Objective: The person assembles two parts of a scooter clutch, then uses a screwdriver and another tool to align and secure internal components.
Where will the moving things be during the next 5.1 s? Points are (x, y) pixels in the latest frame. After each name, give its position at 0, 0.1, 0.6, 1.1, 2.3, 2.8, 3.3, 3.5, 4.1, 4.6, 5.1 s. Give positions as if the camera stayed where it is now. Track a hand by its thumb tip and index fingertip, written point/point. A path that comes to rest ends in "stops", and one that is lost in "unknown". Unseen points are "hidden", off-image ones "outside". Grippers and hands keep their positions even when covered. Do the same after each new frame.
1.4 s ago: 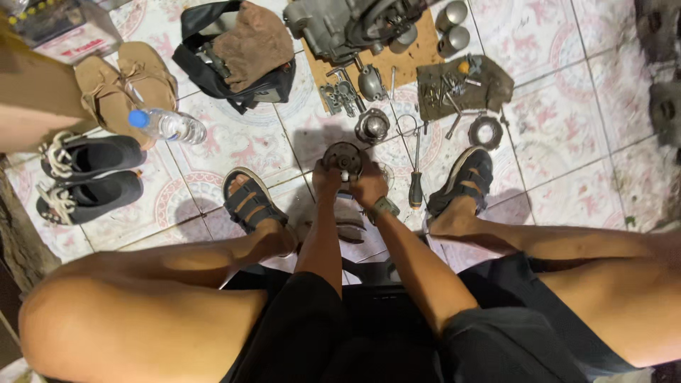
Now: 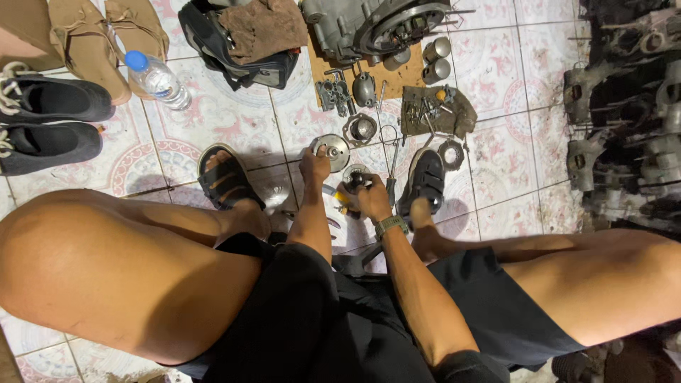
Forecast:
small dark metal tool: (359, 186) (362, 181) (398, 142) (379, 140) (349, 143) (351, 144) (348, 144) (348, 143) (343, 150) (331, 142) (331, 146)
right hand: (361, 190)/(363, 180) (365, 186)/(367, 178) (414, 130)/(406, 133) (367, 145)/(372, 137) (337, 150)/(344, 145) (339, 151)/(349, 148) (342, 143)/(349, 143) (349, 154)/(350, 147) (346, 161)/(341, 149) (325, 159)/(341, 157) (331, 161)/(341, 151)

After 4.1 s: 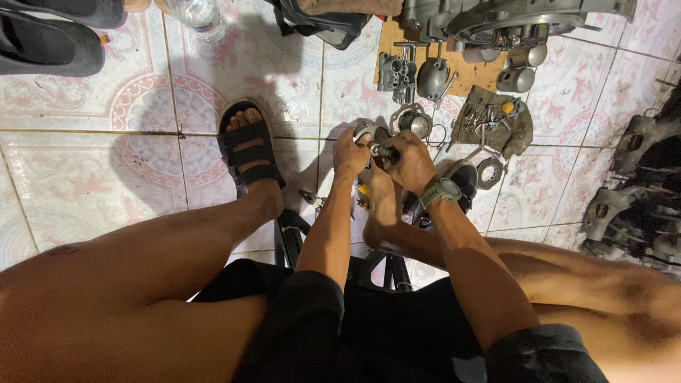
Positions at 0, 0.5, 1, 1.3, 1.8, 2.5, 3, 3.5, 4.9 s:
round metal clutch assembly with shaft: (371, 141) (369, 137) (370, 139) (369, 137) (370, 136) (370, 139) (369, 146) (422, 152) (442, 191)
small dark metal tool: (387, 153) (378, 140) (377, 146) (376, 140) (377, 145) (374, 148) (373, 154) hidden hidden
left hand: (371, 135)/(362, 136) (371, 136)/(363, 137) (369, 134)/(360, 137) (369, 136)/(362, 139) (371, 134)/(362, 137) (368, 132)/(360, 134) (358, 142)/(355, 135) (412, 140)/(412, 138) (443, 192)/(435, 174)
right hand: (387, 166)/(386, 151) (366, 159)/(383, 160) (372, 165)/(385, 153) (368, 166)/(381, 147) (378, 164)/(388, 162) (369, 152)/(385, 161) (375, 159)/(378, 169) (456, 161)/(448, 156) (624, 213)/(578, 196)

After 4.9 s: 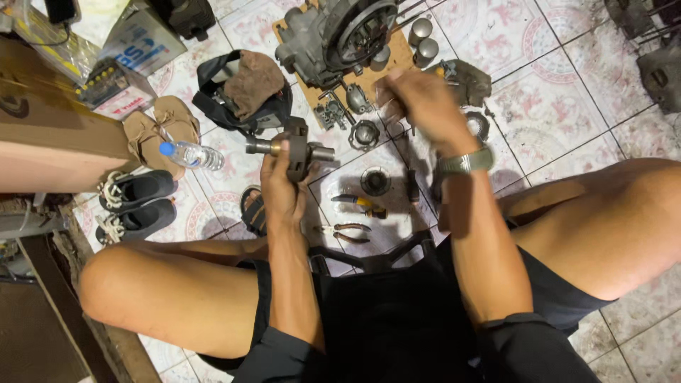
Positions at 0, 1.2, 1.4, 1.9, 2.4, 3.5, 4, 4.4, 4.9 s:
round metal clutch assembly with shaft: (296, 150) (310, 132) (309, 125) (308, 111) (337, 96) (338, 116) (340, 109) (327, 103) (323, 106)
black and yellow screwdriver: (412, 177) (418, 135) (449, 89) (462, 33) outside (584, 100) (571, 80) (565, 70) (487, 75)
left hand: (286, 149)/(289, 144) (273, 122)/(317, 107) (264, 113)/(322, 95) (280, 106)/(307, 107) (321, 80)/(338, 74) (322, 113)/(342, 102) (343, 121)/(343, 102) (339, 125)/(330, 97) (335, 125)/(326, 95)
right hand: (392, 80)/(376, 93) (412, 139)/(426, 137) (435, 100)/(450, 91) (466, 41)/outside (543, 17)/outside (528, 134)/(524, 102) (542, 112)/(527, 83) (517, 98)/(519, 65) (433, 86)/(430, 61)

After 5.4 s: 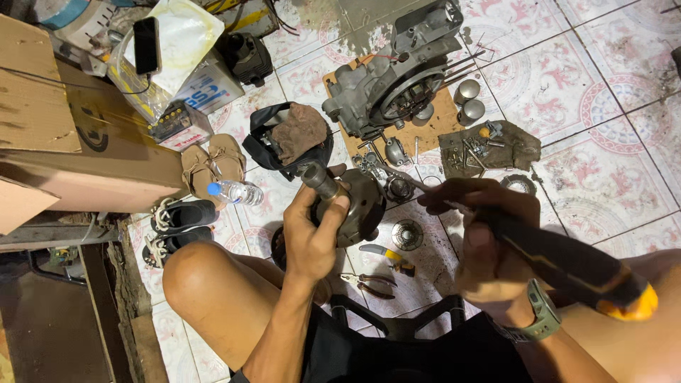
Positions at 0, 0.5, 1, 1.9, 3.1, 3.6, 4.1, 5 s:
round metal clutch assembly with shaft: (353, 206) (341, 208) (341, 204) (329, 208) (335, 209) (336, 206) (337, 210) (331, 209)
black and yellow screwdriver: (527, 243) (505, 277) (486, 271) (438, 239) (424, 222) (489, 293) (470, 288) (371, 199)
left hand: (342, 204)/(343, 197) (330, 194)/(344, 188) (327, 193)/(335, 196) (314, 201)/(325, 203) (318, 203)/(329, 205) (319, 202)/(327, 202) (326, 205)/(333, 205) (320, 199)/(335, 207)
right hand: (478, 231)/(477, 200) (450, 271)/(449, 229) (432, 267)/(432, 231) (394, 234)/(391, 207) (387, 217)/(385, 192) (436, 288)/(421, 257) (398, 281)/(392, 257) (368, 217)/(377, 203)

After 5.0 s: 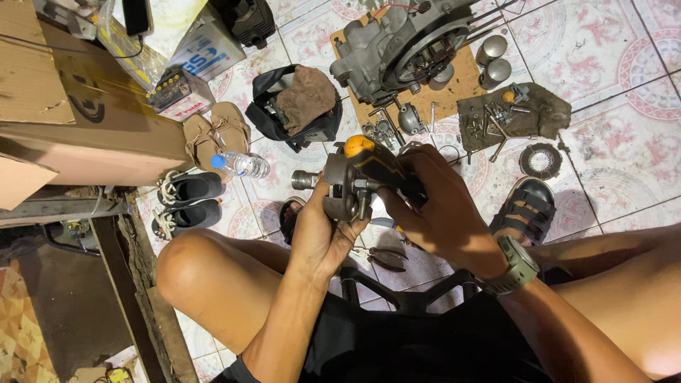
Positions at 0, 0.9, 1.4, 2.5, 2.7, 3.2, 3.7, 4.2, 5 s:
round metal clutch assembly with shaft: (343, 183) (352, 183) (349, 180) (349, 183) (350, 182) (358, 187) (356, 185) (350, 184) (370, 192)
black and yellow screwdriver: (388, 173) (399, 156) (398, 159) (405, 152) (405, 154) (410, 149) (409, 153) (558, 205) (444, 255)
left hand: (331, 173)/(346, 182) (347, 186)/(364, 199) (345, 187)/(341, 192) (346, 191)/(346, 200) (343, 191)/(340, 198) (358, 188)/(371, 209) (347, 181)/(347, 193) (345, 178)/(357, 176) (364, 181)/(370, 187)
right hand: (385, 193)/(395, 177) (393, 181)/(408, 170) (393, 181)/(404, 171) (398, 175)/(406, 166) (398, 177)/(409, 165) (401, 174)/(415, 165) (403, 179)/(416, 169) (506, 205)/(502, 207) (392, 267)/(391, 223)

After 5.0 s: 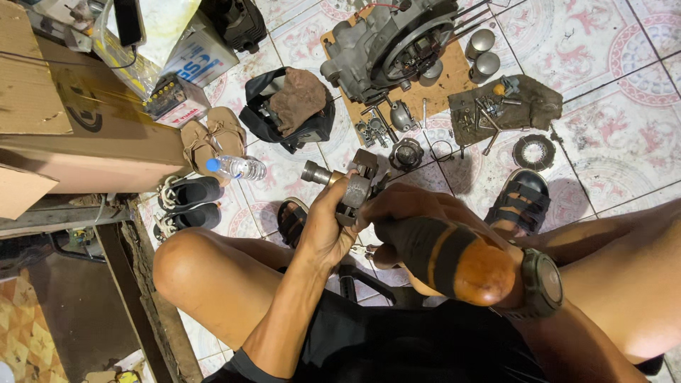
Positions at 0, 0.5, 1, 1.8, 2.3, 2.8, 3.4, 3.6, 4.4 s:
black and yellow screwdriver: (420, 245) (526, 280) (533, 270) (419, 273) (533, 197) (470, 217) (407, 255) (405, 256) (502, 131)
left hand: (351, 178)/(357, 184) (345, 178)/(354, 181) (342, 180)/(357, 180) (357, 186)/(371, 183) (366, 189)/(376, 190) (355, 176)/(367, 187) (353, 174)/(372, 197) (348, 175)/(378, 199) (362, 175)/(374, 183)
right hand: (372, 259)/(368, 216) (449, 289)/(450, 240) (459, 268)/(450, 226) (378, 284)/(359, 241) (464, 228)/(447, 177) (403, 236)/(406, 187) (379, 259)/(359, 239) (374, 259)/(360, 236) (426, 179)/(428, 157)

